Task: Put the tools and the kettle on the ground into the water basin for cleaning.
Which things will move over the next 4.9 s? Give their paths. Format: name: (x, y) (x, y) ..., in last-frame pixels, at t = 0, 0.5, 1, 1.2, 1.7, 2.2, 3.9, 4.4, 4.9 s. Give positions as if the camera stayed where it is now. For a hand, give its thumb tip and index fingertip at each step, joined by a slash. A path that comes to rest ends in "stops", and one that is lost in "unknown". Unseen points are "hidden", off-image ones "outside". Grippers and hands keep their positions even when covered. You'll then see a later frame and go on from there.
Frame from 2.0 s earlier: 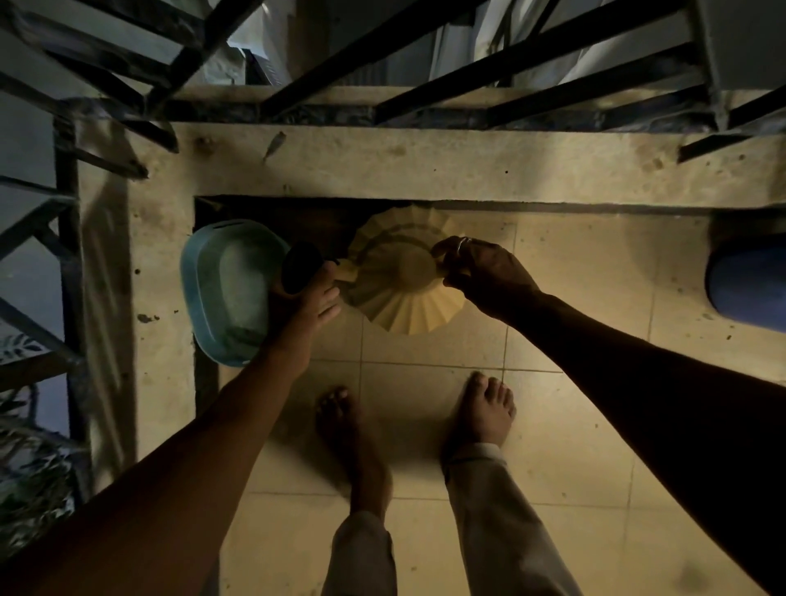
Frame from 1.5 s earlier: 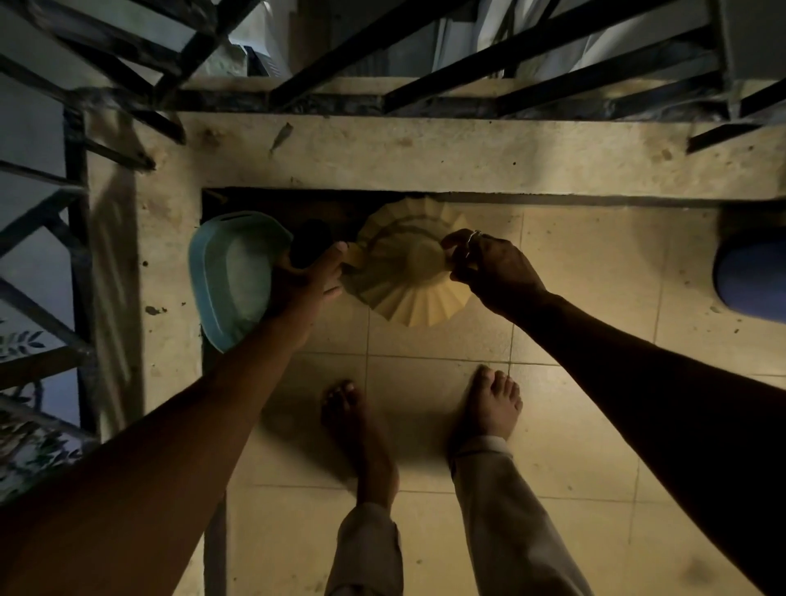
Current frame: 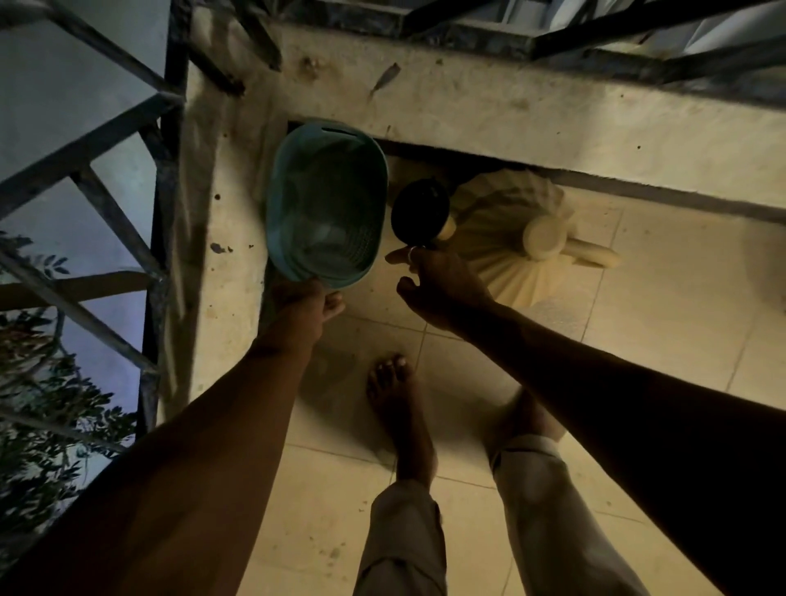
left hand: (329, 290)/(330, 291) (324, 240)/(321, 230) unknown
right hand: (400, 276)/(387, 250) (455, 288)/(441, 249) unknown

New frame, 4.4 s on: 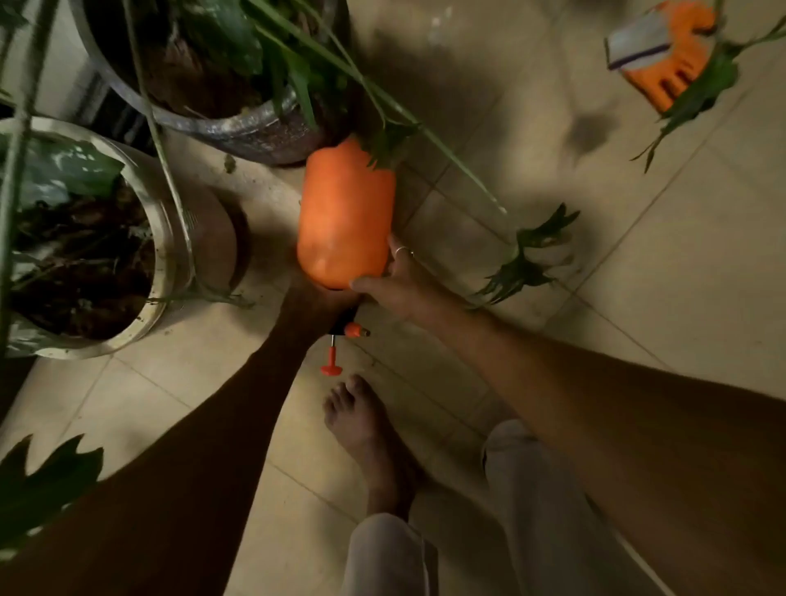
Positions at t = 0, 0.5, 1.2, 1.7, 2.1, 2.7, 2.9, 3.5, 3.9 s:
orange pump sprayer: (345, 227) (270, 496) hidden hidden hidden hidden hidden outside outside
left hand: (376, 296)/(336, 264) (393, 487)/(370, 595) unknown
right hand: (346, 284)/(383, 234) outside/(426, 509) unknown

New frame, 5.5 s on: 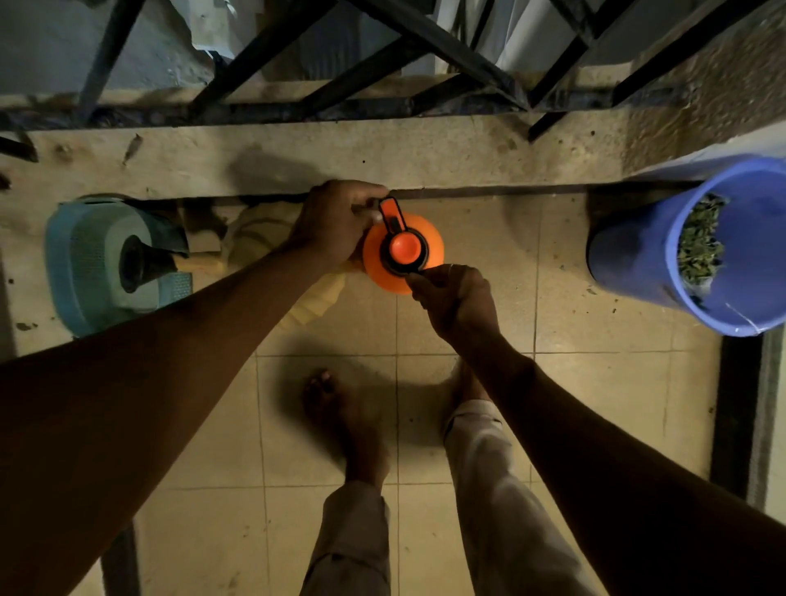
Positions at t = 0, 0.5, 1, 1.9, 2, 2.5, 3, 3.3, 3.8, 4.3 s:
left hand: (375, 215)/(383, 186) (390, 219)/(406, 196) (391, 219)/(404, 190) unknown

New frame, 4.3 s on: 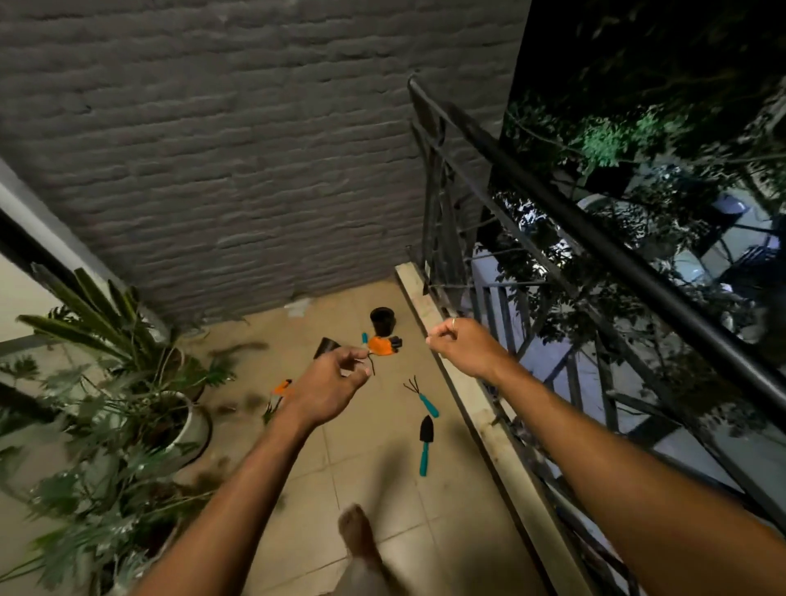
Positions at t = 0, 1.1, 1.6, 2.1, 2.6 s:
teal-handled hand rake: (422, 397) (420, 395) (415, 370) (421, 270) (492, 239)
left hand: (369, 366)/(370, 353) (411, 401)/(412, 403) (399, 373)/(403, 363) (411, 274)/(419, 271) (485, 237)/(469, 253)
right hand: (426, 339)/(427, 342) (420, 400)/(425, 398) (419, 371)/(423, 373) (430, 265)/(428, 260) (504, 233)/(512, 234)

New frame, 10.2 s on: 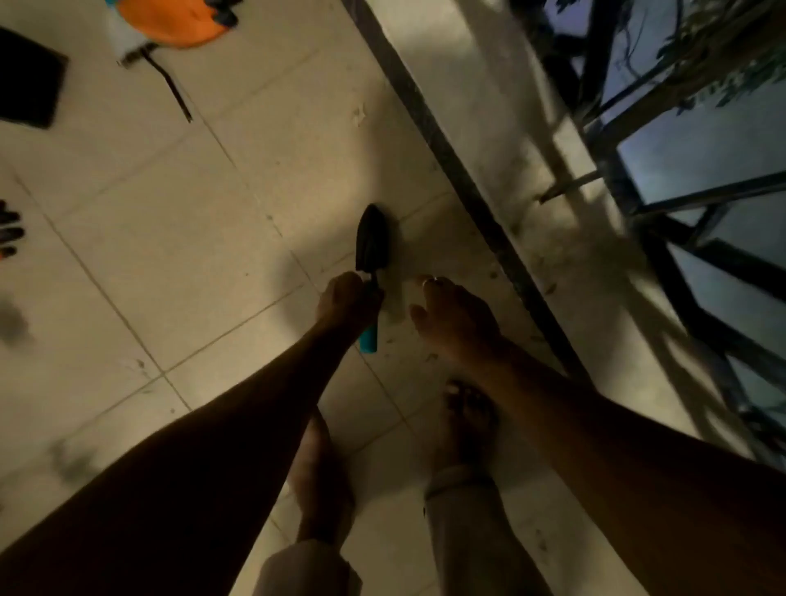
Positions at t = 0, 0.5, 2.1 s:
teal-handled trowel: (371, 278) (606, 178) hidden
left hand: (376, 283)/(363, 291) (600, 274)/(583, 294) unknown

